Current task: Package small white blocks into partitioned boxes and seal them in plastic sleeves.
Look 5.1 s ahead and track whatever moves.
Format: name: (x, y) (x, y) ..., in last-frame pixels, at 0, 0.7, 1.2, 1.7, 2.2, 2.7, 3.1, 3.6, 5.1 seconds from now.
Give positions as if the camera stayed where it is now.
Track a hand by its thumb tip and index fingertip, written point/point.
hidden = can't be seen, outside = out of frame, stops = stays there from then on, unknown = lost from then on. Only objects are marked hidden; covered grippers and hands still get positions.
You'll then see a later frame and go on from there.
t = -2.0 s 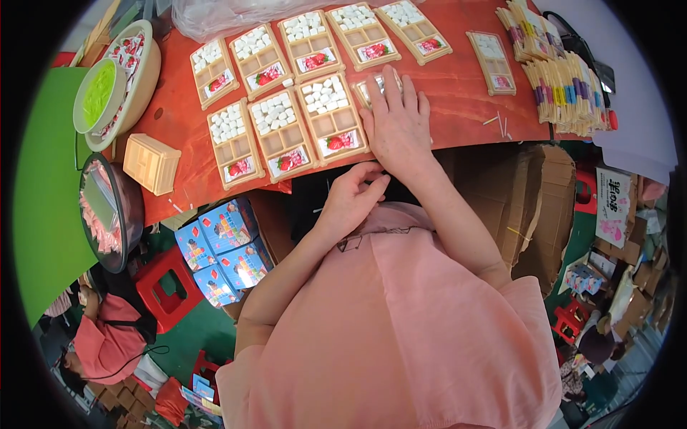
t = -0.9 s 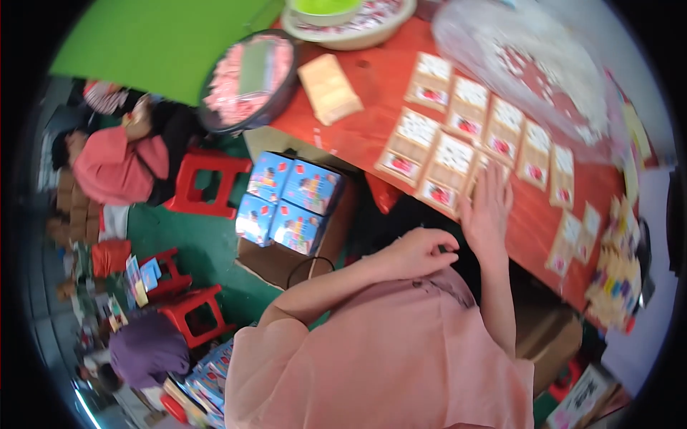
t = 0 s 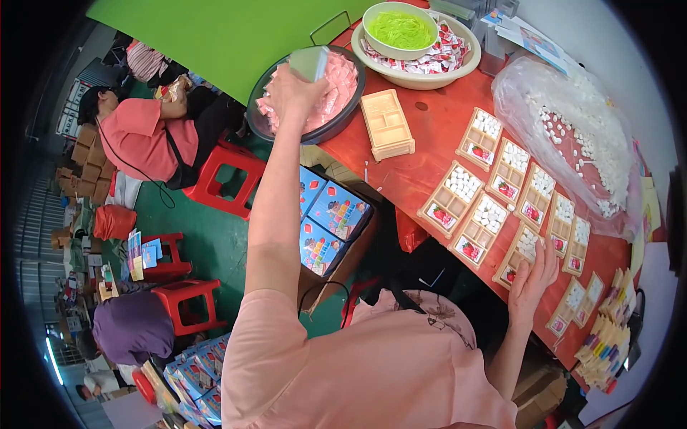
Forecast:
stack of clear plastic lids: (308, 64) (518, 251) (536, 306) (540, 307) (526, 330) (515, 316) (502, 273) (501, 248) (507, 271)
clear plastic lid: hidden hidden hidden hidden hidden (522, 329) (522, 283) (517, 258) (542, 293)
left hand: (323, 87)/(286, 69) (500, 272)/(504, 225) (512, 328)/(530, 269) (524, 311)/(534, 262) (509, 344)/(529, 295) (516, 312)/(521, 294) (496, 255)/(511, 252) (506, 250)/(500, 232) (510, 289)/(505, 246)
right hand: (527, 261)/(541, 239) (486, 287)/(484, 282) (504, 328)/(496, 323) (525, 333)/(523, 327) (499, 346)/(497, 337) (516, 345)/(512, 348) (528, 304)/(531, 293) (525, 279)/(522, 269) (489, 300)/(491, 283)

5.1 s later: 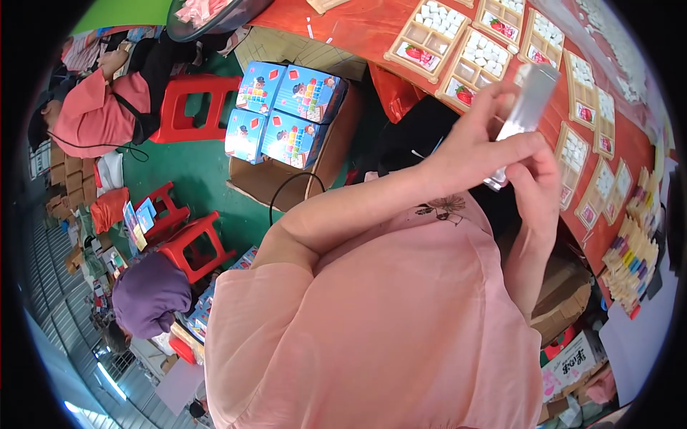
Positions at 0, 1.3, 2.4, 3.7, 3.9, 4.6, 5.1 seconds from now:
stack of clear plastic lids: (523, 120) (402, 74) (441, 98) (492, 104) (489, 104) (463, 93) (432, 72)
partitioned tray with white blocks: (476, 71) (476, 71) (495, 101) (534, 121) (533, 119) (546, 129) (546, 129)
clear plastic lid: hidden (472, 78) (494, 101) (532, 121) (532, 119) (546, 127) (546, 127)
left hand: (533, 144)/(513, 90) (424, 89)/(392, 49) (459, 119)/(430, 74) (503, 108)/(490, 90) (506, 113)/(486, 84) (463, 92)/(459, 80) (437, 75)/(429, 60)
right hand: (503, 164)/(503, 141) (494, 97)/(491, 103) (479, 97)/(504, 70) (513, 118)/(542, 103) (514, 114)/(539, 98) (466, 114)/(453, 113) (436, 97)/(425, 102)

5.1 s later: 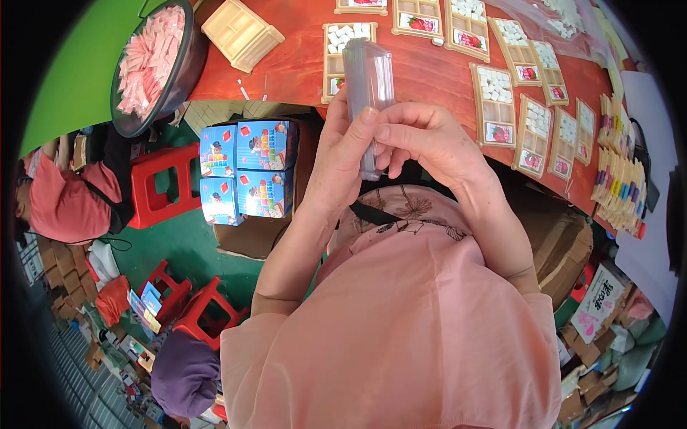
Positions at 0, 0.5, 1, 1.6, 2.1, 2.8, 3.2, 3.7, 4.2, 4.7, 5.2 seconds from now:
stack of clear plastic lids: (369, 102) (288, 83) (293, 87) (292, 95) (317, 69) (490, 70) (525, 80) (544, 61) (526, 59) (517, 47) (526, 51)
partitioned tray with white blocks: (346, 61) (346, 61) (346, 61) (350, 64) (365, 61) stops
clear plastic lid: hidden (352, 63) (349, 64) (349, 64) (370, 52) hidden hidden hidden hidden hidden hidden
clear plastic lid: hidden hidden hidden hidden hidden hidden hidden (563, 72) (540, 73) (540, 65) (554, 67)
left hand: (373, 108)/(365, 86) (285, 77)/(287, 66) (292, 84)/(290, 73) (293, 89)/(288, 79) (315, 81)/(317, 65) (503, 91)/(465, 47) (539, 97)/(507, 58) (564, 73)/(528, 50) (548, 59)/(516, 49) (533, 41)/(512, 39) (525, 45)/(518, 56)
right hand: (379, 128)/(372, 134) (386, 67)/(382, 82) (380, 71)/(380, 82) (326, 62)/(330, 31) (331, 104)/(327, 101) (504, 109)/(485, 105) (531, 113)/(517, 110) (572, 94)/(570, 93) (558, 81)/(550, 77) (535, 76)/(544, 69) (529, 74)/(518, 75)

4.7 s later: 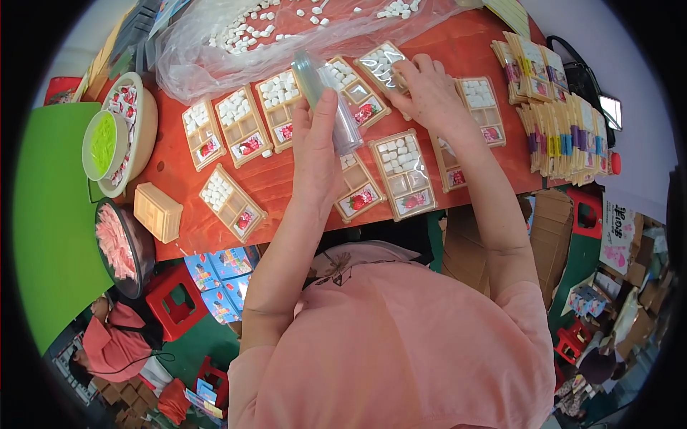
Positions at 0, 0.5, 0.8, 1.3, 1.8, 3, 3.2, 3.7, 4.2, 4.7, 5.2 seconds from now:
stack of clear plastic lids: (326, 103) (326, 110) (317, 117) (303, 120) (308, 111) (281, 127) (271, 129) (247, 142) (245, 142) (255, 148) (267, 151)
left hand: (328, 91)/(329, 88) (316, 110)/(336, 108) (307, 119)/(324, 109) (307, 116)/(299, 104) (304, 105)/(307, 98) (263, 123)/(283, 111) (258, 129)/(288, 124) (242, 139)/(252, 127) (252, 141)/(242, 126) (260, 155)/(267, 132) (272, 168)/(276, 137)
right hand: (392, 92)/(401, 73) (331, 143)/(330, 145) (326, 140)/(323, 144) (375, 80)/(373, 83) (386, 81)/(381, 75) (317, 94)/(328, 68) (278, 146)/(281, 149) (266, 141)/(269, 148) (286, 120)/(292, 124) (267, 152)/(262, 157) (277, 161)/(272, 166)

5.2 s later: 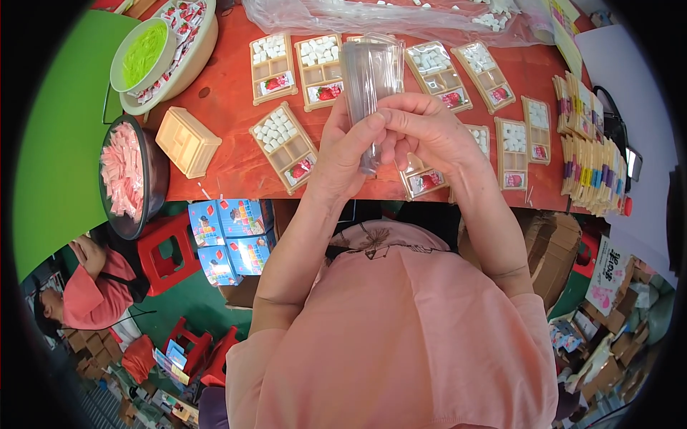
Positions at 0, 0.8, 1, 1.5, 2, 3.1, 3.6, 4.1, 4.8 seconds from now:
stack of clear plastic lids: (369, 99) (366, 101) (376, 104) (375, 108) (352, 106) (364, 114) (367, 120) (353, 109) (323, 80)
left hand: (377, 115)/(373, 90) (378, 111)/(378, 92) (386, 116)/(378, 91) (379, 116)/(379, 94) (338, 96)/(365, 91) (352, 99)/(371, 92) (357, 103)/(374, 97) (338, 93)/(357, 86) (317, 68)/(335, 61)
right hand: (384, 111)/(368, 115) (385, 102)/(376, 110) (385, 93)/(375, 96) (386, 101)/(374, 108) (377, 149)/(374, 140) (375, 167)/(374, 164) (377, 167)/(374, 163) (367, 158)/(366, 153) (411, 97)/(404, 98)

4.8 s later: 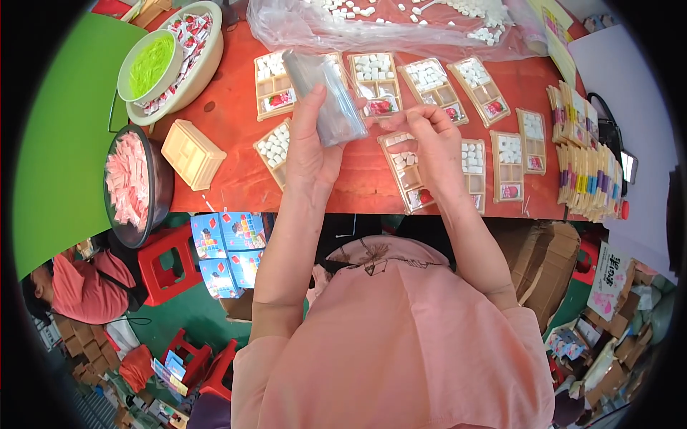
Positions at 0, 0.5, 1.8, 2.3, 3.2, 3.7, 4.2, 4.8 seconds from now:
stack of clear plastic lids: (325, 97) (321, 91) (318, 118) (329, 133) (324, 140) (340, 131) (325, 137) (296, 141)
clear plastic lid: (378, 91) (384, 85) (375, 87) (369, 89) (373, 90) (366, 88) stops
left hand: (319, 85)/(336, 78) (320, 81)/(322, 74) (326, 112)/(320, 100) (343, 132)/(323, 116) (335, 140)/(321, 121) (349, 130)/(339, 114) (333, 134)/(326, 121) (291, 134)/(302, 123)
right hand: (409, 113)/(402, 114) (397, 115)/(386, 118) (390, 76)/(407, 63) (374, 81)/(390, 61) (398, 89)/(397, 85) (395, 86)/(408, 70) (351, 81)/(361, 56) (359, 77)/(358, 60)

